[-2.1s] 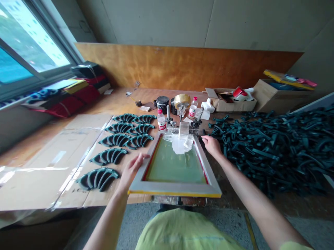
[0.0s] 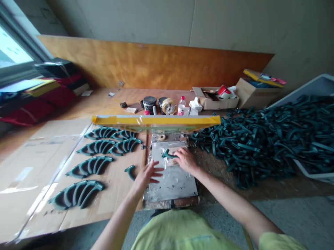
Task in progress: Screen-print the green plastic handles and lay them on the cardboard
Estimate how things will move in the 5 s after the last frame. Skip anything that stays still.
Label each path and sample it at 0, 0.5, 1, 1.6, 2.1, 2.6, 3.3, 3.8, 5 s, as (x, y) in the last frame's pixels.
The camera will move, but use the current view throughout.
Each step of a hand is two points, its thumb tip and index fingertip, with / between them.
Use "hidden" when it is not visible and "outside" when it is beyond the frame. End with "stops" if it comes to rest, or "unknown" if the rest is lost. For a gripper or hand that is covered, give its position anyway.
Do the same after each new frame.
yellow-edged screen-printing frame: (158, 125) (158, 125) (158, 125) (158, 125) (163, 125) (166, 170) (166, 170) (166, 169) (143, 128)
small squeegee: hidden hidden hidden hidden hidden (171, 133) (172, 149) (171, 131) hidden
green plastic handle: (169, 155) (146, 166) (125, 177) stops
green plastic handle: hidden hidden hidden (199, 150) (173, 155) hidden hidden hidden (117, 189)
right hand: (173, 163)/(173, 161) (213, 148)/(210, 147) (213, 150)/(211, 145) (199, 153)/(198, 149) (179, 157)/(174, 155) (175, 137)/(172, 129) (177, 152)/(174, 154) (175, 135)/(169, 123) (212, 147)/(209, 148)

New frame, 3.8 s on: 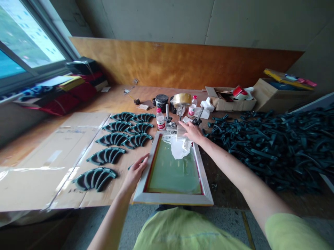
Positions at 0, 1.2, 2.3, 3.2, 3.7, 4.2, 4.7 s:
yellow-edged screen-printing frame: (174, 167) (154, 125) (175, 156) (175, 167) (174, 167) (169, 137) (153, 122)
small squeegee: (181, 130) hidden (182, 126) (187, 149) (182, 143) (183, 124) (183, 124)
green plastic handle: hidden hidden hidden hidden hidden (184, 153) (162, 168)
left hand: (148, 159)/(149, 155) (131, 178)/(133, 186) (140, 145)/(148, 147) (153, 167)/(152, 163) (153, 166)/(151, 162) (138, 130)/(146, 132) (167, 167)/(170, 172)
right hand: (185, 134)/(180, 122) (222, 149)/(219, 150) (197, 142)/(194, 139) (189, 154)/(187, 156) (182, 147)/(178, 142) (192, 149)/(193, 147) (172, 172)/(171, 171)

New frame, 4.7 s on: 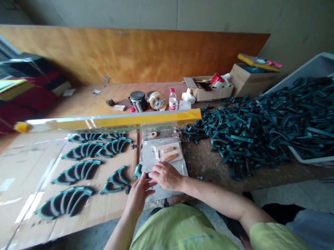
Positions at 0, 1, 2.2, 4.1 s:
yellow-edged screen-printing frame: (123, 125) (123, 125) (153, 158) (146, 140)
green plastic handle: (141, 174) (104, 200) (103, 204) (103, 204)
green plastic handle: hidden (188, 141) hidden (158, 157)
left hand: (146, 173)/(151, 176) (104, 194)/(110, 202) (95, 160)/(112, 157) (88, 144)/(106, 142)
right hand: (151, 177)/(151, 176) (189, 142)/(191, 141) (177, 144)/(175, 143) unknown

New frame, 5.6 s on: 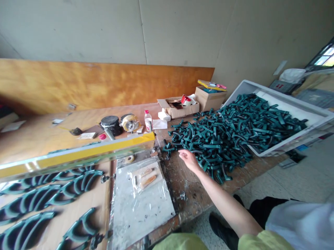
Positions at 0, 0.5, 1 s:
right hand: (181, 154)/(179, 151) (179, 142)/(177, 139) (176, 133)/(174, 131)

